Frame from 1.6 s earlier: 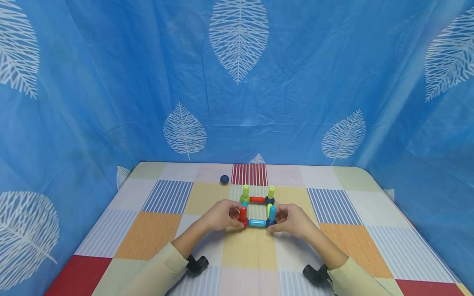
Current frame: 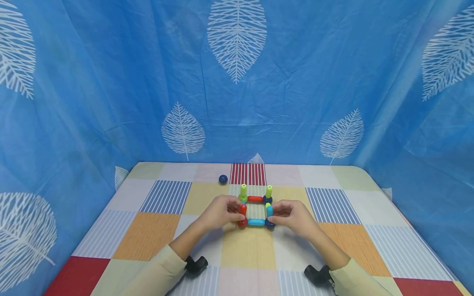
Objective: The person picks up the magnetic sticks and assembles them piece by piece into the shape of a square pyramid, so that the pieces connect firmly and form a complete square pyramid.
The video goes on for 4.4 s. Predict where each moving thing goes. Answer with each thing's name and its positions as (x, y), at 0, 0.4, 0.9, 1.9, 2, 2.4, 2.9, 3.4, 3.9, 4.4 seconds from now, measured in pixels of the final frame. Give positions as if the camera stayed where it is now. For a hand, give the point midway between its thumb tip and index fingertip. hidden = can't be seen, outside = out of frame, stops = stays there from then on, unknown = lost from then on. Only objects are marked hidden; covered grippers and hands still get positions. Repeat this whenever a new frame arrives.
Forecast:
left hand: (246, 216) (249, 211) (251, 210) (242, 193) (243, 190) (251, 197) (252, 198) (239, 189) (227, 176) (228, 176)
right hand: (271, 216) (267, 212) (265, 210) (272, 194) (272, 192) (264, 197) (263, 199) (270, 200) (271, 217) (271, 224)

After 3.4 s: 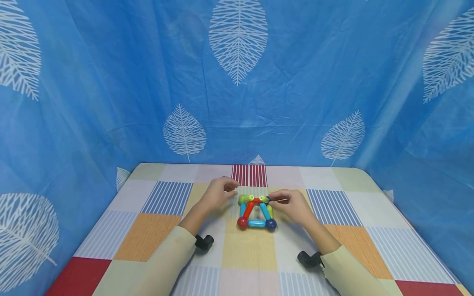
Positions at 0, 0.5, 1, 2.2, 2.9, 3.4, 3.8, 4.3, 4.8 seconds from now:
dark blue magnetic ball: (224, 180) (224, 180) (224, 180) (231, 181) (249, 190) (256, 198) stops
left hand: (240, 190) (228, 177) (229, 178) (235, 183) (253, 191) (260, 198) (262, 200) (254, 209) (251, 217)
right hand: (271, 202) (272, 218) (272, 226) (272, 227) (271, 226) (272, 226) (271, 225) (269, 218) (267, 210)

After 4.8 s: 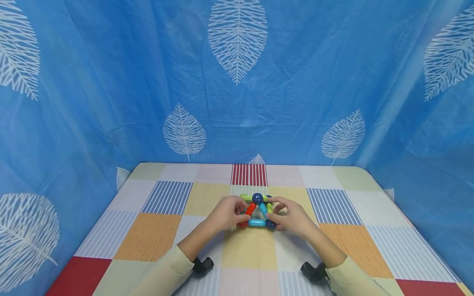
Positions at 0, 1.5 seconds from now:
right hand: (267, 209) (270, 223)

